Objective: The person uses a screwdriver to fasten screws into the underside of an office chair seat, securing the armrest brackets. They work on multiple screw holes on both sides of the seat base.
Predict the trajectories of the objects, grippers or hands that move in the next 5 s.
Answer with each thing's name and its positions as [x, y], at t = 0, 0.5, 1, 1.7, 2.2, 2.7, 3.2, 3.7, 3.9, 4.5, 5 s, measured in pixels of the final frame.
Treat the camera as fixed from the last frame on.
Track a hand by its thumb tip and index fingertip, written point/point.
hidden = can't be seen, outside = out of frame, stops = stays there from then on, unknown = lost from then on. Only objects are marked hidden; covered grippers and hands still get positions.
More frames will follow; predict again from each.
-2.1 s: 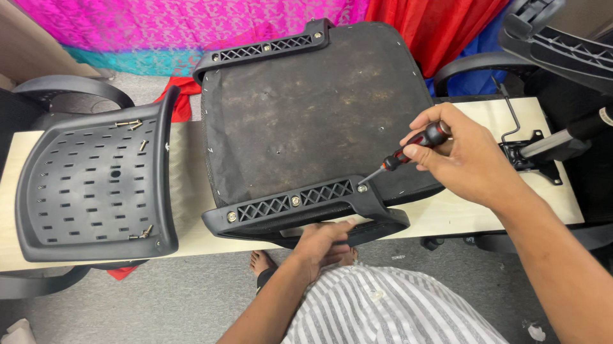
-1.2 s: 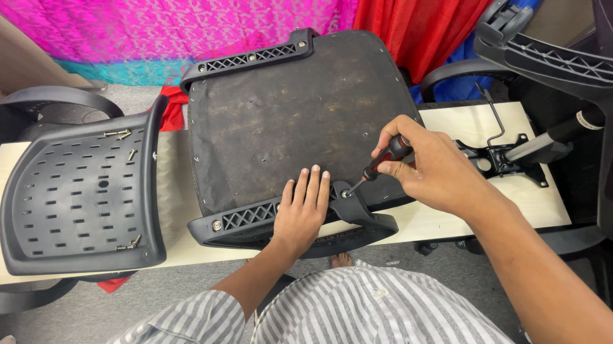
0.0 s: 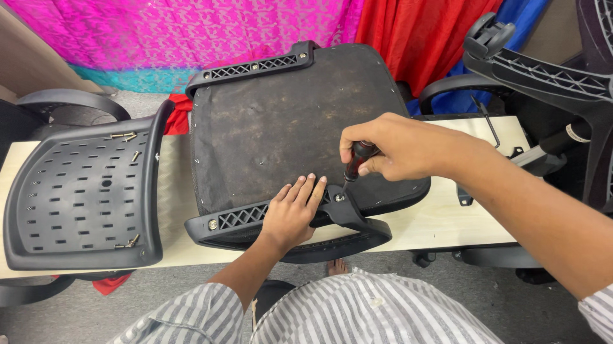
red and black screwdriver: [356, 164] [350, 166] [346, 171] [347, 174] [347, 172] [344, 163] [346, 171] [337, 171] [329, 179] [336, 179] [339, 181]
right hand: [365, 172]/[350, 161] [354, 179]/[348, 167] [356, 178]/[351, 171] [353, 172]/[367, 173] [358, 184]/[351, 168] [344, 177]/[349, 160] [345, 174]/[358, 178] [342, 183]/[346, 167] [336, 188]/[339, 173] [351, 184]/[355, 176] [352, 190]/[350, 181]

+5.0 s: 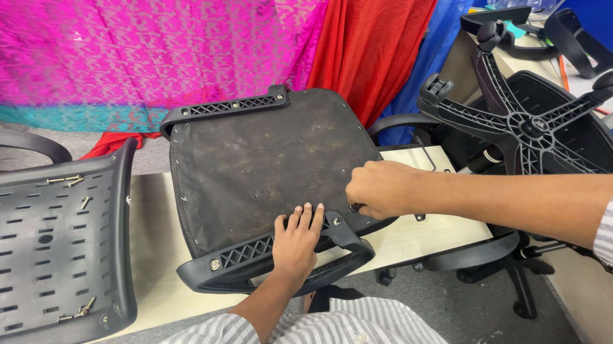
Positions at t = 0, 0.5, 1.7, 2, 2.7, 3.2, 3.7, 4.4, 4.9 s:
red and black screwdriver: [354, 204] [355, 202] [356, 201] [333, 198] [294, 225] [270, 232] [265, 239] [276, 231] [281, 228]
left hand: [303, 241]/[319, 205] [305, 239]/[321, 205] [309, 256]/[313, 205] [278, 279]/[264, 220] [276, 273]/[261, 221] [276, 249]/[271, 244] [277, 253]/[273, 250] [274, 251]/[272, 235] [280, 247]/[273, 243]
right hand: [368, 212]/[364, 204] [363, 208]/[358, 201] [361, 208]/[371, 201] [343, 205]/[338, 189] [307, 231]/[295, 217] [268, 254]/[266, 222] [258, 250]/[260, 220] [266, 243]/[271, 202] [256, 238]/[271, 210]

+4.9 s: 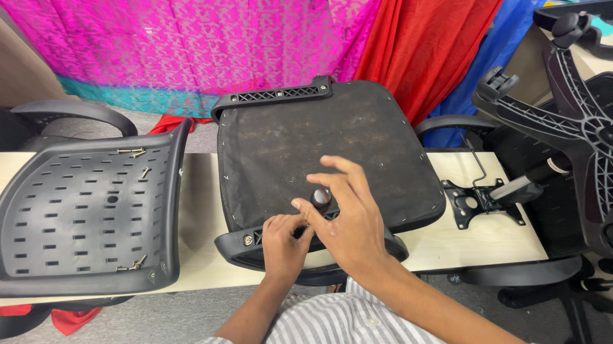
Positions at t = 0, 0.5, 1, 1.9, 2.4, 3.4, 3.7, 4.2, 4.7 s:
left hand: [314, 226]/[307, 221] [308, 225]/[311, 221] [311, 228]/[309, 215] [318, 224]/[313, 219] [328, 243]/[306, 208] [294, 249]/[293, 205] stops
right hand: [295, 207]/[312, 182] [310, 203]/[306, 174] [302, 202]/[307, 175] [324, 208]/[311, 189] [315, 208]/[319, 193] [340, 216]/[329, 196] [331, 200]/[325, 201] [333, 200]/[323, 190] [331, 203]/[320, 197]

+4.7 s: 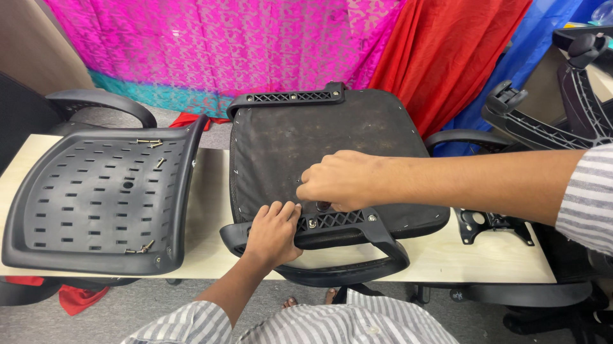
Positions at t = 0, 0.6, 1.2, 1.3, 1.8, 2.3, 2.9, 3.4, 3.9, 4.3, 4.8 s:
left hand: [296, 247]/[297, 205] [295, 246]/[297, 205] [295, 247]/[295, 206] [296, 246]/[295, 205] [297, 248]/[298, 206] [297, 247]/[297, 207] [298, 247]/[298, 205] [297, 248]/[296, 208] [296, 246]/[296, 209] [297, 247]/[293, 221] [296, 245]/[297, 215]
right hand: [334, 204]/[323, 197] [331, 206]/[320, 201] [334, 199]/[326, 197] [329, 206]/[324, 202] [336, 208]/[328, 201] [339, 202]/[327, 196] [332, 210]/[329, 206] [326, 201]/[334, 195] [332, 207]/[324, 197] [324, 211]/[319, 206] [323, 211]/[322, 201]

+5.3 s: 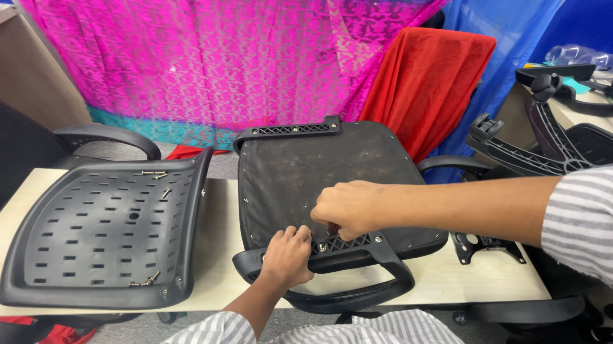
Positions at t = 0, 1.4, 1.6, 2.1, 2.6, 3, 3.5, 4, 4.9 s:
left hand: [304, 271]/[302, 244] [305, 270]/[304, 246] [304, 270]/[304, 246] [307, 273]/[305, 248] [306, 273]/[304, 246] [308, 274]/[305, 247] [309, 275]/[302, 253] [308, 284]/[316, 230] [300, 266]/[309, 227]
right hand: [345, 232]/[337, 224] [342, 233]/[328, 218] [342, 229]/[336, 222] [333, 234]/[337, 223] [339, 232]/[318, 220] [349, 228]/[345, 222] [333, 227]/[344, 213] [336, 231]/[325, 228] [334, 229]/[338, 217]

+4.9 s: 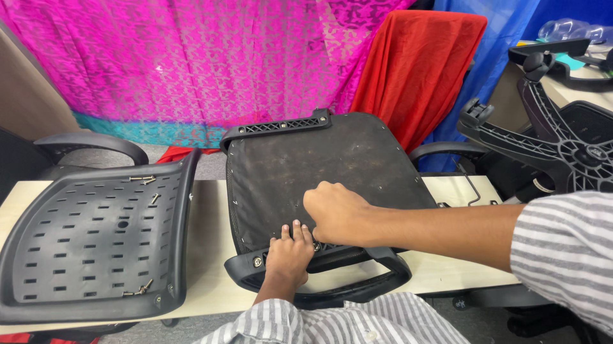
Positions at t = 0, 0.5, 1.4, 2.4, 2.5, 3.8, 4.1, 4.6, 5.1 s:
right hand: [323, 229]/[327, 215] [337, 219]/[324, 211] [334, 228]/[333, 218] [340, 220]/[343, 213] [341, 222]/[342, 214] [341, 219]/[339, 212] [337, 223]/[337, 219] [337, 223]/[333, 219] [336, 224]/[335, 213]

